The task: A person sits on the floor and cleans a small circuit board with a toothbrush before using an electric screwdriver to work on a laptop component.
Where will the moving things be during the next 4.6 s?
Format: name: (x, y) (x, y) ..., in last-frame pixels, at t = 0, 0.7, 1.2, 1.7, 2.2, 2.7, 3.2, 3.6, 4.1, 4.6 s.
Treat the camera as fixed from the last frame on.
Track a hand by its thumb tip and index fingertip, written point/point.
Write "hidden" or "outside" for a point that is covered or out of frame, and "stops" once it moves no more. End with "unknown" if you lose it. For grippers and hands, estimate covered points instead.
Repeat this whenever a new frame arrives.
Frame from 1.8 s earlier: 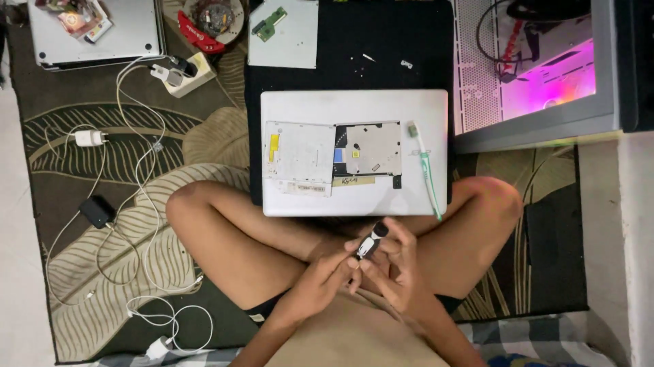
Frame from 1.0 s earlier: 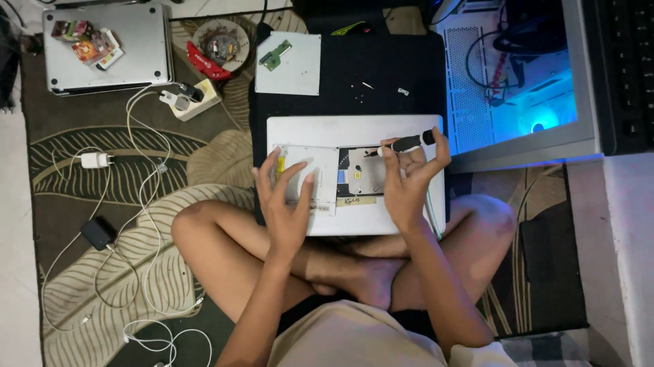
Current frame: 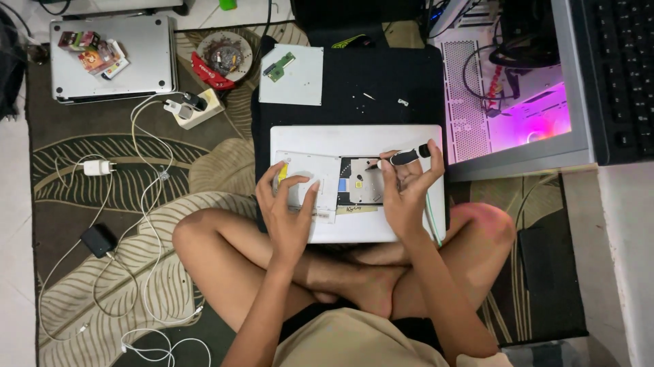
black and white screwdriver: (403, 158) (410, 153) (405, 152) (402, 152) (393, 156) (392, 156) (388, 158) (393, 155) stops
right hand: (387, 165)/(434, 141) (392, 158)/(441, 140) (388, 158)/(435, 138) (387, 159)/(429, 138) (376, 160)/(410, 138) (380, 164)/(410, 142) (370, 164)/(403, 141) (372, 162)/(411, 142) (373, 163)/(415, 142) (380, 165)/(416, 143)

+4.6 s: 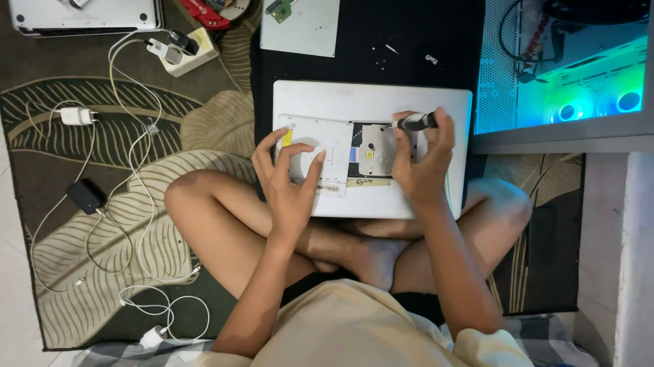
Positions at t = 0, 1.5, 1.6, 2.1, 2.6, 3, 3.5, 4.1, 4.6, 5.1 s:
black and white screwdriver: (415, 122) (412, 122) (410, 124) (418, 121) (443, 123) (456, 123) (459, 123) (457, 123) (450, 118) (395, 105)
left hand: (324, 152)/(312, 153) (323, 153)/(311, 154) (324, 153)/(312, 154) (325, 153)/(313, 154) (324, 150)/(317, 151) (404, 133)/(406, 120) (376, 84)/(383, 81) (371, 26)/(382, 22) (369, 64)/(374, 49) (303, 158)/(296, 139)
right hand: (396, 132)/(443, 108) (392, 129)/(441, 109) (391, 132)/(437, 111) (397, 128)/(453, 105) (416, 126)/(498, 117) (433, 124)/(520, 122) (435, 123)/(523, 118) (429, 130)/(506, 112) (426, 126)/(494, 107) (371, 113)/(424, 78)

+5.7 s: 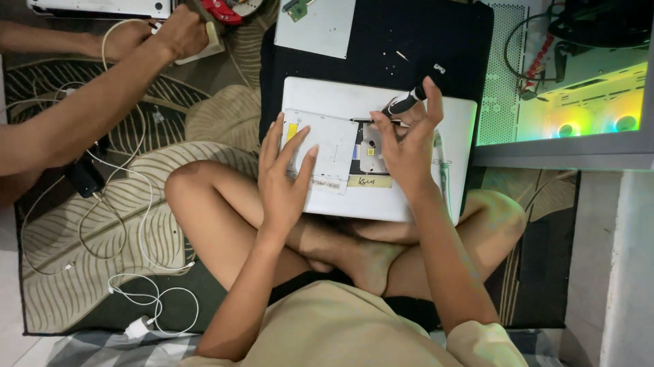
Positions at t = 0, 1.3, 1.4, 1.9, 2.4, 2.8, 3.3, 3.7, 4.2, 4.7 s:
black and white screwdriver: (403, 103) (387, 112) (390, 110) (389, 109) (389, 108) (393, 107) (391, 109) (395, 107) (390, 110) (391, 111)
left hand: (316, 148)/(310, 127) (316, 148)/(308, 126) (316, 149)/(308, 127) (320, 151)/(303, 133) stops
right hand: (378, 114)/(432, 83) (369, 123)/(402, 92) (372, 121)/(408, 90) (372, 123)/(407, 89) (370, 120)/(409, 89) (377, 120)/(419, 85) (369, 124)/(413, 89) (376, 121)/(421, 83) (376, 122)/(413, 89) (366, 124)/(412, 87)

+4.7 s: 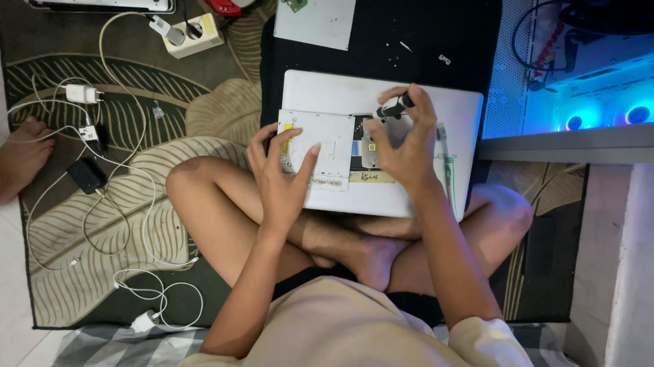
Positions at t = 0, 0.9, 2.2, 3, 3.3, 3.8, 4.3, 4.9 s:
black and white screwdriver: (394, 106) (416, 98) (464, 188) (481, 153) (470, 150) (469, 148) (467, 170) (455, 168)
opened silver optical drive: (352, 149) (352, 148) (365, 151) (366, 143) (363, 145) stops
left hand: (319, 147)/(301, 132) (316, 150)/(300, 131) (391, 20)/(396, 15) (419, 170)/(419, 114) (419, 173)/(416, 116) (418, 172)/(416, 116) (413, 172)/(416, 118) (412, 172)/(416, 115)
right hand: (369, 120)/(416, 82) (394, 115)/(452, 72) (441, 198)/(500, 174) (459, 154)/(525, 149) (446, 151)/(515, 143) (446, 148)/(514, 137) (448, 172)/(515, 166) (429, 165)/(478, 153)

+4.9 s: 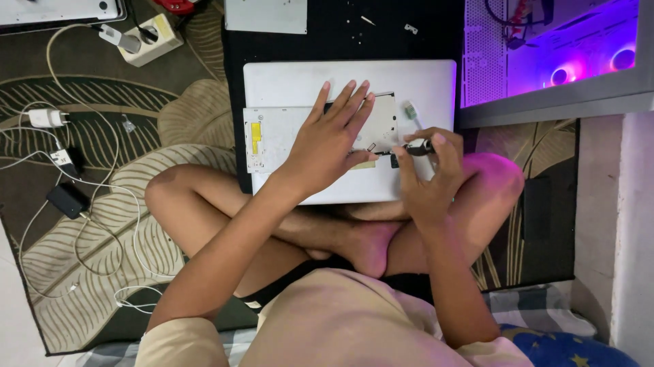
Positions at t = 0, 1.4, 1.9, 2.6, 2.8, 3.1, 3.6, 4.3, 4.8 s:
black and white screwdriver: (417, 148) (412, 144) (416, 144) (414, 157) (409, 168) (413, 164) (421, 166) (465, 192) (474, 194)
left hand: (378, 156)/(374, 96) (373, 146)/(374, 101) (373, 148)/(375, 101) (376, 155)/(383, 114) (374, 155)/(384, 116) (375, 151)/(386, 112) (323, 176)/(320, 156) (387, 201)/(393, 190) (365, 121)/(367, 119)
right hand: (393, 148)/(436, 129) (396, 152)/(426, 127) (401, 158)/(435, 128) (393, 163)/(418, 141) (391, 177)/(427, 156) (402, 172)/(429, 158) (397, 175)/(439, 151) (427, 194)/(530, 174) (440, 196)/(536, 178)

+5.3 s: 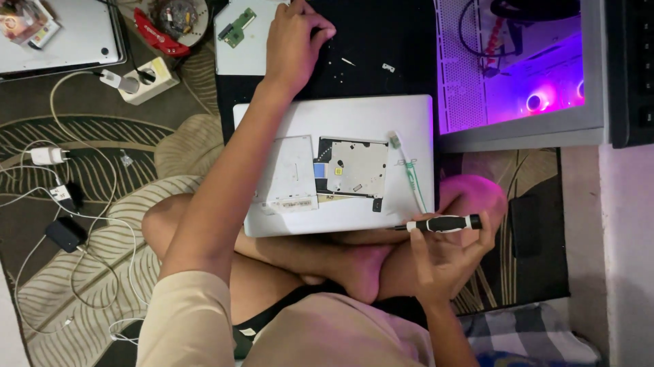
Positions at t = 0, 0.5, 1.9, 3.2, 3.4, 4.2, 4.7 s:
black and white screwdriver: (441, 224) (446, 199) (415, 176) (411, 184) (411, 185) (419, 185) (419, 184)
left hand: (327, 33)/(330, 33) (335, 67)/(341, 60) (370, 196)/(377, 143) stops
right hand: (415, 234)/(475, 212) (419, 207)/(487, 194) (387, 174)/(438, 166) (392, 184)/(435, 179) (393, 184)/(437, 178) (399, 181)/(446, 176) (400, 181)/(452, 177)

